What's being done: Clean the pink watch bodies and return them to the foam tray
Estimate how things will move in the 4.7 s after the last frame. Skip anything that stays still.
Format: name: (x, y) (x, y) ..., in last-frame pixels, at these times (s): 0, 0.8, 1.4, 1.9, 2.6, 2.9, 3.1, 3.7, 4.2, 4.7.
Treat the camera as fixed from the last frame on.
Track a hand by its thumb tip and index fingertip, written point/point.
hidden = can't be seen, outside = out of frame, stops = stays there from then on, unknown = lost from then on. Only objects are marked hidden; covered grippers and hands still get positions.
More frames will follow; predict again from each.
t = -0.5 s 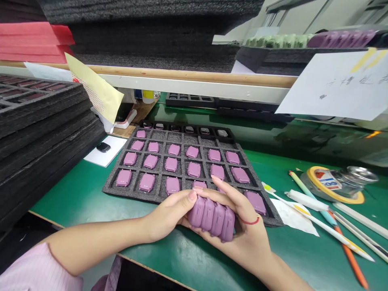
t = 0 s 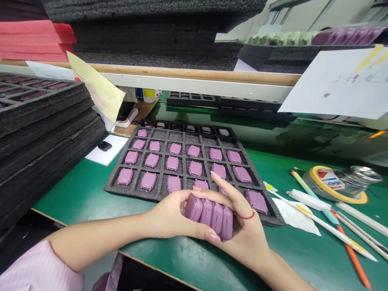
stack of pink watch bodies: (209, 217) (209, 216) (202, 216) (204, 225) (207, 220) (214, 218) (212, 218) (211, 217) (210, 218) (194, 198)
left hand: (226, 245)/(222, 216) (224, 249)/(222, 215) (227, 247)/(220, 207) (223, 245)/(225, 214) (219, 245)/(226, 199) (229, 263)/(210, 179) (230, 252)/(228, 213) (227, 257)/(225, 213) (230, 253)/(216, 206) (215, 220)/(198, 179)
right hand: (194, 222)/(211, 174) (192, 230)/(211, 175) (193, 242)/(211, 185) (235, 195)/(209, 176) (185, 231)/(205, 170) (193, 223)/(220, 171) (193, 227)/(210, 177) (193, 232)/(217, 170) (191, 228)/(212, 173) (242, 206)/(236, 179)

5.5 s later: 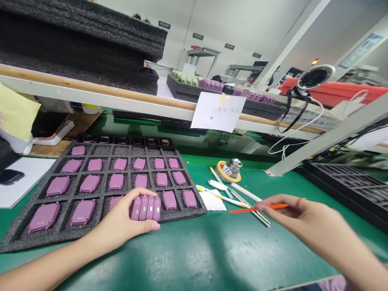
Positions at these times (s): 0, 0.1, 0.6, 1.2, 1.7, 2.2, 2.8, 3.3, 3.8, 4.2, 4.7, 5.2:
orange stick tool: (259, 209) (245, 209) (266, 164) (202, 209) (182, 237) (185, 230) (185, 227) (191, 227) (189, 226) (185, 216) (186, 214) (186, 219)
right hand: (255, 205)/(258, 210) (235, 207)/(240, 214) (245, 156)/(243, 162) (171, 209)/(166, 214) (165, 225)/(160, 228) (166, 221)/(162, 227) (165, 216)/(162, 223) (162, 216)/(159, 223) (163, 215)/(161, 223) (153, 215)/(153, 224) stops

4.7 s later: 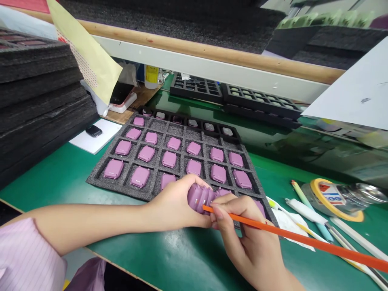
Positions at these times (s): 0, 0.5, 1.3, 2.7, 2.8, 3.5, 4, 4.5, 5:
orange stick tool: (297, 238) (295, 244) (265, 251) outside outside (277, 250) stops
white sponge pad: (307, 212) (307, 212) (307, 212) (307, 212) (307, 212) (341, 199) (374, 184) (246, 221) (243, 216)
left hand: (223, 227)/(207, 193) (222, 229)/(208, 194) (218, 227)/(207, 194) (222, 232)/(206, 192) (222, 231)/(207, 191) (217, 221)/(207, 190) (221, 234)/(207, 192) (223, 232)/(208, 192) (222, 226)/(208, 190)
right hand: (216, 207)/(216, 217) (214, 207)/(215, 217) (211, 212)/(210, 220) outside/(364, 233) (348, 217)/(346, 258) (326, 193)/(328, 189) (336, 172)/(337, 180) (230, 213)/(224, 211) (229, 211)/(222, 208)

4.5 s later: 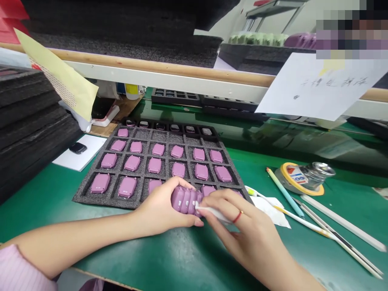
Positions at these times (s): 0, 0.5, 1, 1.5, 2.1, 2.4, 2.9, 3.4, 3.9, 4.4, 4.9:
white sponge pad: (215, 213) (213, 209) (210, 208) (188, 214) (187, 205) (188, 198) (312, 210) (307, 218) (301, 228) stops
white wiping cloth: (270, 211) (270, 211) (270, 211) (270, 211) (270, 211) (270, 211) (270, 211) (290, 209) (184, 184) (223, 178) (195, 194)
right hand: (207, 208)/(201, 207) (206, 207)/(200, 205) (205, 205)/(199, 200) (192, 206)/(182, 206) (194, 203)/(182, 203) (191, 199)/(183, 201) (295, 194)/(304, 204) (277, 191)/(292, 207) (191, 190)/(187, 192) (217, 167)/(227, 174) (195, 186)/(193, 188)

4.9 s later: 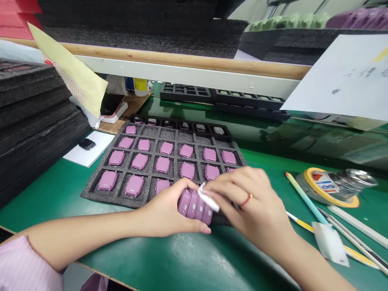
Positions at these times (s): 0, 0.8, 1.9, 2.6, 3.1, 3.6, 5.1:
stack of pink watch bodies: (195, 207) (194, 204) (198, 225) (204, 240) (203, 240) (205, 242) (206, 241)
white wiping cloth: (208, 199) (201, 224) hidden (230, 260) stops
left hand: (212, 237)/(199, 197) (214, 235)/(201, 194) (230, 257)/(208, 203) (232, 257)/(217, 217) outside/(215, 214) outside/(216, 216) (216, 245)/(215, 217)
right hand: (207, 190)/(204, 192) (213, 212)/(211, 217) (185, 227)/(190, 183) (183, 241)/(207, 191) (182, 259)/(206, 193) (184, 265)/(207, 197) (186, 239)/(210, 191)

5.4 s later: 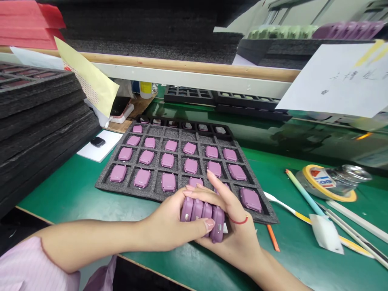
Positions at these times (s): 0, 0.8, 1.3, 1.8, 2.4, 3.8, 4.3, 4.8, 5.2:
stack of pink watch bodies: (203, 217) (201, 216) (200, 220) (200, 221) (199, 220) (203, 227) (201, 221) (201, 217) (208, 222)
left hand: (216, 222)/(211, 203) (230, 244)/(217, 203) (225, 257)/(215, 200) (218, 245)/(216, 209) (214, 242)/(217, 204) (219, 253)/(229, 220) (218, 257)/(221, 206) (215, 243)/(209, 182) (215, 242)/(215, 187)
right hand: (189, 222)/(202, 179) (187, 223)/(207, 176) (198, 275)/(223, 184) (211, 234)/(204, 185) (238, 193)/(198, 180) (187, 237)/(203, 175) (201, 243)/(203, 173) (191, 222)/(195, 199) (209, 233)/(218, 203)

